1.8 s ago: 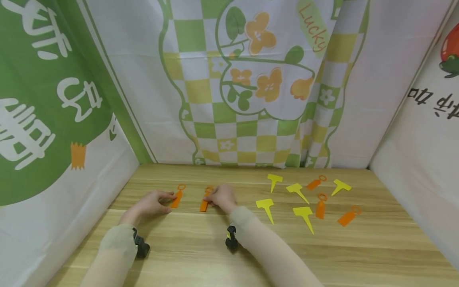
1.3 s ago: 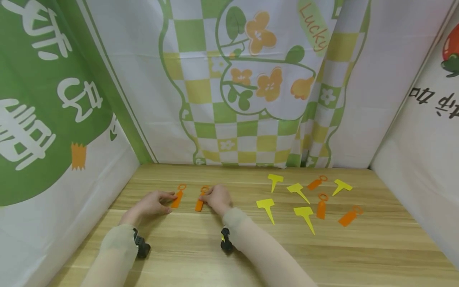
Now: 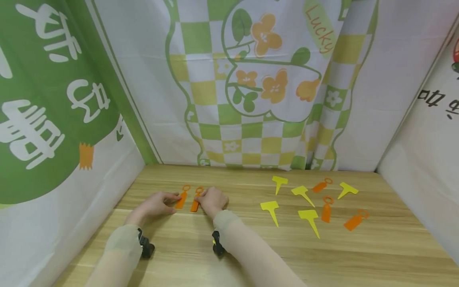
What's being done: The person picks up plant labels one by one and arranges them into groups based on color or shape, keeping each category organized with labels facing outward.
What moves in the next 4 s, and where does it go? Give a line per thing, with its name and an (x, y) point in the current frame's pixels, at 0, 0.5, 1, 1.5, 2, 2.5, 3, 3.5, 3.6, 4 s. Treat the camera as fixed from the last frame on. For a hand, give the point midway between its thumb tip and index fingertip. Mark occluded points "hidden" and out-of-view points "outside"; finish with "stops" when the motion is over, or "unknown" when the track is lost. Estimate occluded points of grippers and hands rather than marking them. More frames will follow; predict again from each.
right hand: (192, 198) (192, 198) (193, 198) (196, 197) (200, 198) (207, 199) (220, 197) (236, 193) (240, 193) (254, 190)

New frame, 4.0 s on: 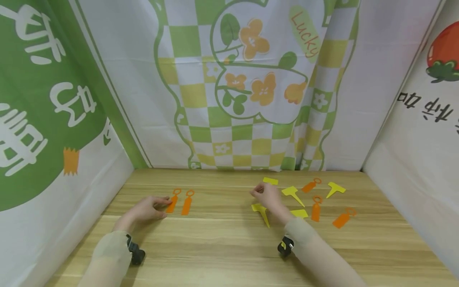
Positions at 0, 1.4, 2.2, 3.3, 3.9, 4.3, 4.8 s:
right hand: (246, 191) (289, 193) (307, 198) (310, 205) stops

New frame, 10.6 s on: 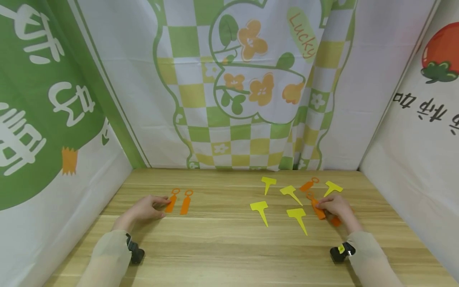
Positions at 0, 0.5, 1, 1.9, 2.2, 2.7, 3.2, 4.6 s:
orange ring-top plant label: (317, 207) (315, 207) (311, 205) (302, 204) (296, 203) (284, 200) (270, 199) (236, 201)
right hand: (310, 204) (309, 203) (304, 203) (296, 201) (289, 202) (278, 199) (265, 198) (232, 200)

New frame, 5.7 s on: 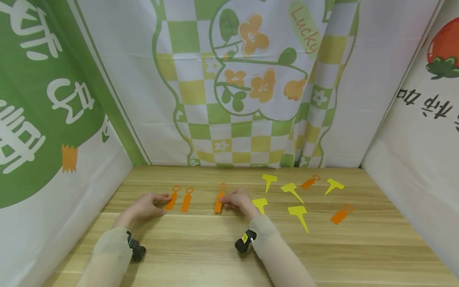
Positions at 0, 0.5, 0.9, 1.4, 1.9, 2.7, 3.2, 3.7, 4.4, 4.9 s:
orange ring-top plant label: (219, 200) (216, 200) (213, 201) (209, 202) (207, 201) (202, 201) stops
right hand: (216, 199) (213, 199) (210, 200) (206, 201) (203, 200) (199, 201) (199, 201) (199, 201) (202, 202) (210, 198)

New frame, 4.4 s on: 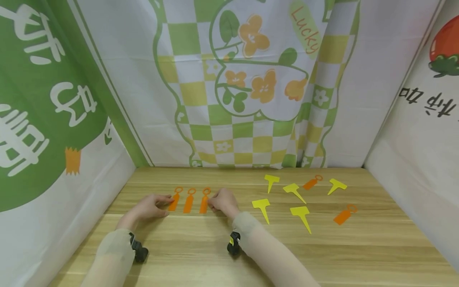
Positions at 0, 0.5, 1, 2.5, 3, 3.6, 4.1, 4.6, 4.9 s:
right hand: (204, 203) (212, 199) (225, 196) (279, 191) (298, 194) (315, 199) (331, 201) (344, 207) (347, 210)

